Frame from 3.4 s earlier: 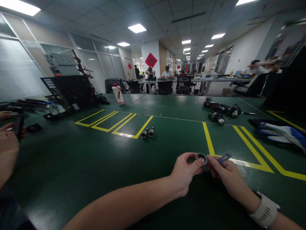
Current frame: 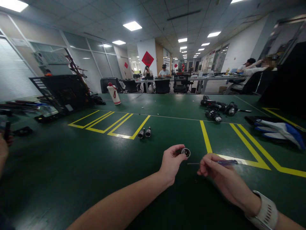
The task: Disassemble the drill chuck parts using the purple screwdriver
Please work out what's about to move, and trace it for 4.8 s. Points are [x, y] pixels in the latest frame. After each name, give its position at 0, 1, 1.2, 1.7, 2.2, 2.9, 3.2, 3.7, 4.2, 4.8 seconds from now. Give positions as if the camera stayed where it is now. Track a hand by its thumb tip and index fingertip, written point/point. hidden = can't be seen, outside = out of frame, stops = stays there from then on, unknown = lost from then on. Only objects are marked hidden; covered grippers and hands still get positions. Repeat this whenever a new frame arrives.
purple screwdriver: [219, 163] [210, 181] [210, 181] [210, 181] [222, 164] [214, 166] [220, 162] [211, 177] [209, 186] [212, 180]
metal chuck socket with shank: [185, 153] [185, 156] [185, 157] [186, 157] [183, 153] [184, 153] [185, 153] [186, 155] [186, 155] [179, 149]
left hand: [186, 156]/[185, 146] [187, 155]/[188, 149] [187, 155]/[188, 148] [187, 156]/[189, 148] [184, 155]/[183, 145] [185, 157]/[183, 146] [187, 158]/[185, 148] [186, 158]/[186, 151] [186, 159]/[187, 154] [179, 151]/[180, 147]
right hand: [203, 159]/[202, 167] [199, 176]/[190, 166] [199, 177]/[190, 166] [199, 176]/[189, 165] [207, 162]/[211, 176] [199, 166]/[203, 177] [205, 157]/[204, 167] [198, 171]/[192, 170] [198, 179]/[190, 175] [202, 175]/[194, 169]

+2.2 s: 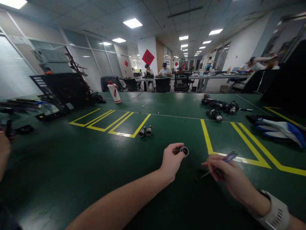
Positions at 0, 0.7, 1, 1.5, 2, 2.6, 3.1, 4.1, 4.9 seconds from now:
purple screwdriver: [223, 162] [215, 164] [221, 160] [212, 175] [210, 184] [213, 179] [210, 166] [209, 162] [221, 158]
metal chuck socket with shank: [184, 151] [185, 152] [186, 151] [187, 153] [187, 154] [180, 147] [175, 145] [181, 127] [181, 127]
metal chuck socket with shank: [142, 132] [142, 132] [142, 132] [142, 132] [142, 132] [142, 132] [142, 132] [138, 139] [175, 151]
left hand: [185, 153]/[184, 144] [186, 155]/[184, 144] [187, 156]/[186, 146] [187, 157]/[186, 149] [187, 157]/[187, 153] [180, 150]/[181, 146] [174, 148]/[174, 134] [140, 143]/[143, 136] [180, 158]/[180, 147]
right hand: [208, 160]/[212, 174] [199, 165]/[204, 176] [206, 156]/[205, 165] [199, 169]/[193, 168] [199, 177]/[190, 173] [202, 173]/[195, 167] [200, 163]/[196, 161] [201, 160]/[197, 158] [215, 150]/[207, 156]

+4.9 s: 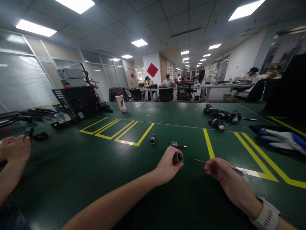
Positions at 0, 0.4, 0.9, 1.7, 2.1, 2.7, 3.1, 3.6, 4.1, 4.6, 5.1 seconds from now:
purple screwdriver: [221, 167] [219, 175] [216, 184] [209, 171] [206, 176] [205, 174] [202, 170] [202, 172] [204, 174] [202, 172] [205, 174]
metal chuck socket with shank: [178, 158] [186, 163] [189, 169] [186, 163] [185, 161] [183, 159] [182, 158] [182, 159] [183, 160] [181, 157] [183, 160]
left hand: [182, 166]/[182, 155] [196, 169]/[191, 165] [196, 173]/[193, 171] [192, 166]/[189, 166] [189, 164]/[188, 164] [189, 163]/[187, 162] [189, 162]/[186, 161] [189, 161]/[186, 161] [189, 161]/[187, 161] [191, 161]/[186, 160] [190, 163]/[187, 162]
right hand: [215, 158]/[208, 164] [207, 169]/[204, 175] [202, 176]/[200, 183] [200, 167]/[196, 170] [197, 172]/[192, 167] [198, 170]/[191, 166] [199, 166]/[191, 163] [198, 168]/[191, 165] [197, 170]/[190, 166] [197, 170]/[190, 164] [198, 172]/[191, 167]

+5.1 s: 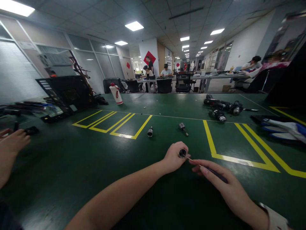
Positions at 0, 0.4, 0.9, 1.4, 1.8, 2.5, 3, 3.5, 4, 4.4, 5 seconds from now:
purple screwdriver: [207, 169] [210, 169] [210, 170] [210, 170] [208, 164] [208, 164] [208, 165] [208, 167] [209, 168] [207, 163] [207, 164]
metal chuck socket with shank: [182, 153] [185, 156] [185, 157] [186, 158] [186, 159] [186, 158] [185, 158] [184, 157] [186, 159] [184, 155] [184, 156]
left hand: [190, 156]/[187, 155] [190, 159]/[189, 158] [191, 161]/[190, 159] [193, 163]/[191, 161] [194, 164]/[191, 161] [193, 163]/[190, 161] [192, 162]/[189, 160] [194, 162]/[190, 160] [192, 164]/[191, 162] [191, 160]/[188, 159] [190, 160]/[188, 160]
right hand: [200, 167]/[191, 162] [204, 167]/[196, 167] [202, 166]/[194, 163] [203, 167]/[195, 168] [206, 157]/[197, 161] [206, 156]/[198, 159] [204, 159]/[196, 161] [205, 161]/[196, 160] [202, 164]/[195, 166] [205, 158]/[196, 158] [203, 159]/[194, 159]

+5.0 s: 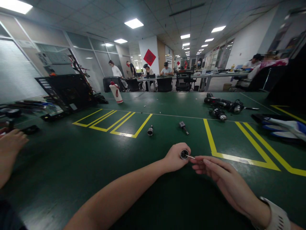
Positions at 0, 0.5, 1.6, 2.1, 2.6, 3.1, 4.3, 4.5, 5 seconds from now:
purple screwdriver: [207, 163] [208, 163] [210, 167] [209, 164] [213, 159] [205, 175] [240, 146] [240, 149] [224, 167]
metal chuck socket with shank: [184, 155] [184, 154] [185, 155] [183, 151] [183, 152] [193, 168] [236, 147] [235, 146] [229, 141]
metal chuck socket with shank: [150, 131] [150, 131] [150, 131] [150, 131] [150, 131] [150, 131] [152, 128] [160, 131] [186, 159]
left hand: [190, 159]/[188, 158] [191, 159]/[189, 157] [192, 160]/[189, 158] [195, 158]/[188, 155] [196, 159]/[190, 153] [200, 183]/[206, 156] [152, 132]/[152, 128] [162, 133]/[161, 130] [190, 164]/[188, 155]
right hand: [203, 158]/[195, 157] [205, 159]/[196, 157] [203, 163]/[195, 160] [207, 160]/[199, 159] [210, 166]/[203, 159] [201, 178]/[194, 173] [230, 145]/[236, 143] [226, 145]/[230, 143] [220, 160]/[215, 167]

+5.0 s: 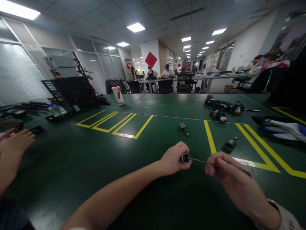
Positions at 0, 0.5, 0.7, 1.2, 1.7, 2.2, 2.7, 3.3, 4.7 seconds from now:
purple screwdriver: [222, 167] [215, 179] [216, 173] [213, 173] [210, 167] [211, 172] [210, 167] stops
metal chuck socket with shank: [185, 158] [187, 165] [187, 164] [186, 162] [184, 160] [185, 162] [184, 161] stops
left hand: [190, 164]/[188, 156] [194, 170]/[190, 166] [193, 169]/[190, 166] [191, 165]/[189, 164] [192, 165]/[188, 164] [190, 165]/[188, 164] stops
right hand: [218, 159]/[214, 167] [203, 172]/[202, 181] [203, 166]/[203, 177] [201, 167]/[201, 175] [204, 161]/[200, 167] [201, 168]/[200, 175] [205, 160]/[201, 166] stops

